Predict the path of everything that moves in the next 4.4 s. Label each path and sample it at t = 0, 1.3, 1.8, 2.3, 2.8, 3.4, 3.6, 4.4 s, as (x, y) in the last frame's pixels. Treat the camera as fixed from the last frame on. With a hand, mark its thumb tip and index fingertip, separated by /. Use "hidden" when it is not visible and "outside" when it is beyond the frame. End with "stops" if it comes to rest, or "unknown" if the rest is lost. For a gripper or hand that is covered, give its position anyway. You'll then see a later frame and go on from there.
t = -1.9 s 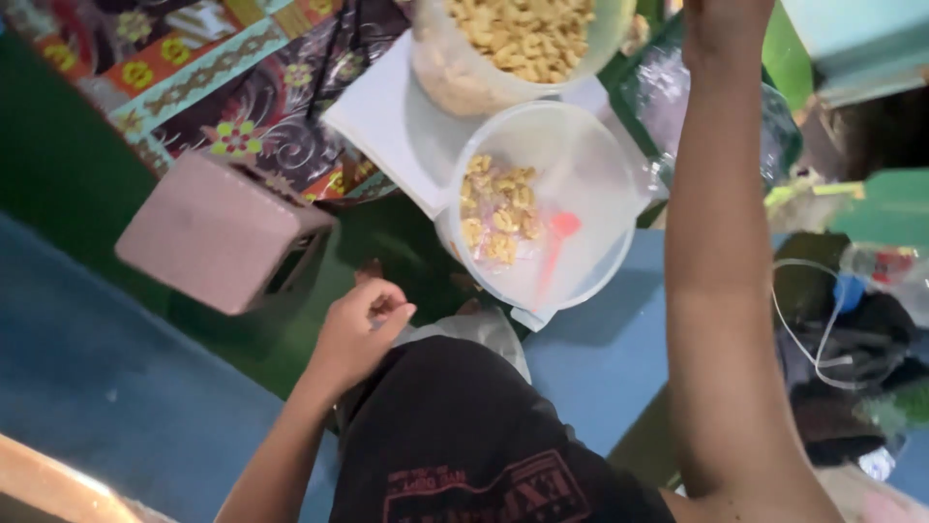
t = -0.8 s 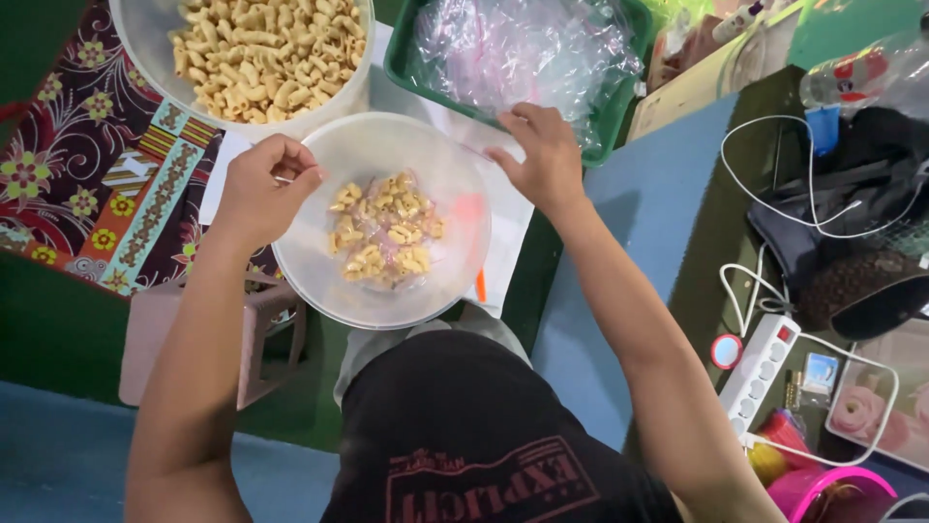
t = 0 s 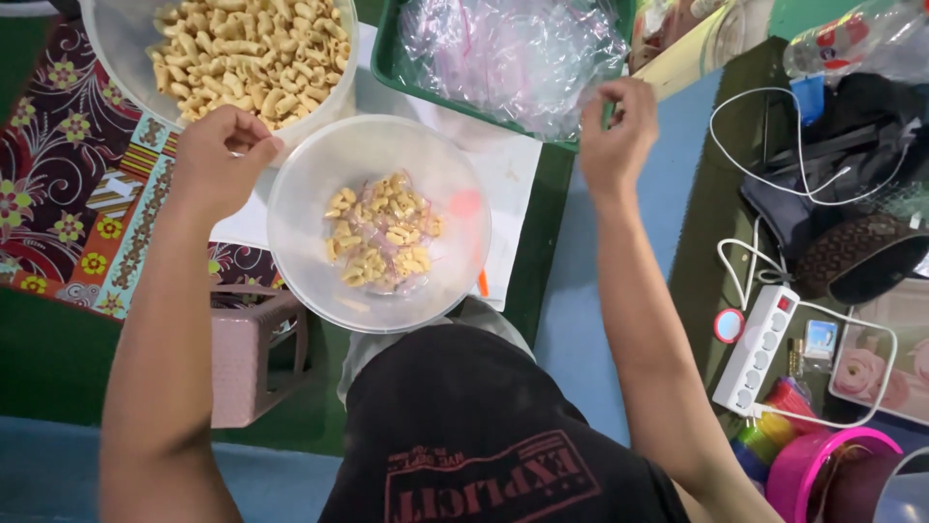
small clear bag of snacks: hidden hidden hidden (440, 226) (408, 293) (432, 284) (453, 304) (427, 291)
left hand: (271, 149)/(263, 143) (363, 159)/(361, 152) (377, 206)/(368, 203) (437, 249)/(433, 243) (397, 307)/(393, 304) (446, 308)/(441, 308) (457, 316)/(456, 316) (423, 314)/(413, 309)
right hand: (591, 103)/(593, 96) (554, 281)/(551, 271) (553, 292)/(549, 279) (513, 292)/(519, 224) (428, 296)/(418, 280) (444, 299)/(443, 291) (455, 307)/(454, 300) (440, 318)/(445, 312)

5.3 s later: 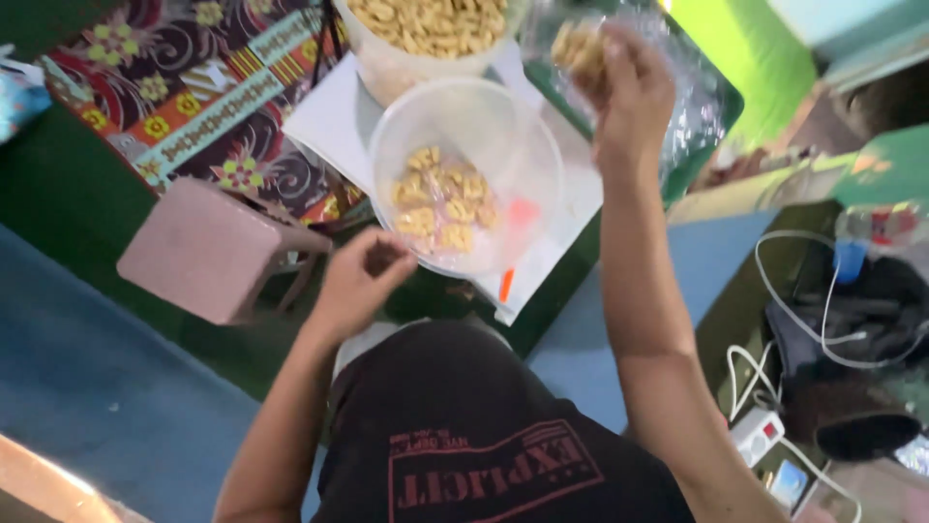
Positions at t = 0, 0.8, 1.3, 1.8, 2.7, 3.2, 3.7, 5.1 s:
small clear bag of snacks: (578, 49) outside outside hidden hidden hidden hidden hidden
small clear bag of snacks: hidden hidden hidden hidden hidden hidden (497, 184) (497, 229)
left hand: (410, 266)/(406, 258) (379, 298)/(377, 294) (397, 292)/(394, 286) (372, 287)/(370, 279) (461, 200)/(458, 190) (485, 183)/(479, 172) (488, 204)/(485, 205) (479, 240)/(471, 236)
right hand: (616, 50)/(611, 30) outside outside outside unknown

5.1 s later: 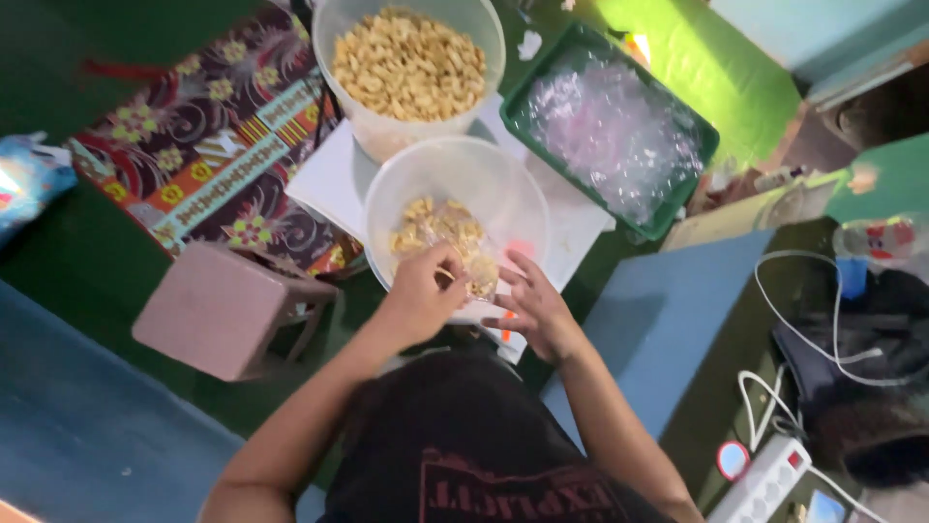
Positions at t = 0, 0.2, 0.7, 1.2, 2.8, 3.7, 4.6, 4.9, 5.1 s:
small clear bag of snacks: (478, 273) (482, 274) (486, 39) (477, 49) hidden hidden hidden hidden hidden
small clear bag of snacks: hidden hidden hidden hidden hidden hidden (494, 301) (520, 315) (534, 322)
left hand: (463, 285)/(456, 282) (459, 279)/(447, 267) (413, 319)/(410, 317) (389, 339)/(385, 337) (425, 280)/(420, 275) (414, 206)/(410, 200) (469, 329)/(470, 322) (522, 350)/(518, 348) (541, 358)/(535, 360)
right hand: (504, 288)/(510, 257) (506, 270)/(498, 263) (504, 39)/(506, 26) (492, 33)/(499, 22) unknown

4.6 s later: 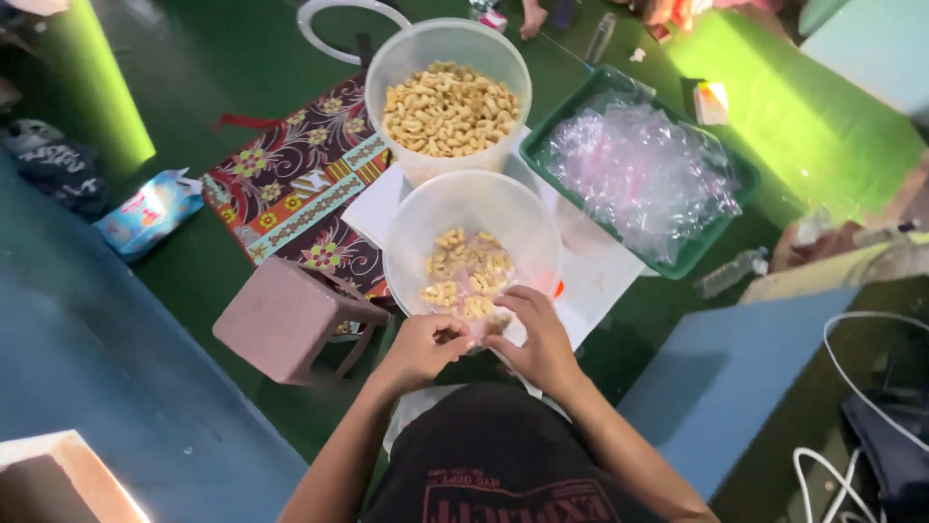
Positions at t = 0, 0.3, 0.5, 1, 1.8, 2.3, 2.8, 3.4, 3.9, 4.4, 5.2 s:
small clear bag of snacks: (491, 321) (517, 337) (530, 345) (508, 347) (469, 307) (524, 176) (469, 114) hidden hidden hidden hidden
left hand: (466, 345)/(469, 339) (517, 370)/(514, 369) (533, 379)/(528, 381) (503, 353)/(498, 365) (449, 320)/(443, 312) (415, 329)/(410, 322) (366, 352)/(363, 350) (371, 333)/(365, 329) (409, 353)/(404, 347) (393, 298)/(386, 296) (472, 225)/(464, 219)
right hand: (483, 340)/(495, 306) (511, 369)/(521, 356) (535, 372)/(538, 365) (508, 355)/(512, 353) (486, 308)/(479, 294) (541, 180)/(544, 172) (488, 89)/(493, 81) (666, 160)/(673, 159) unknown

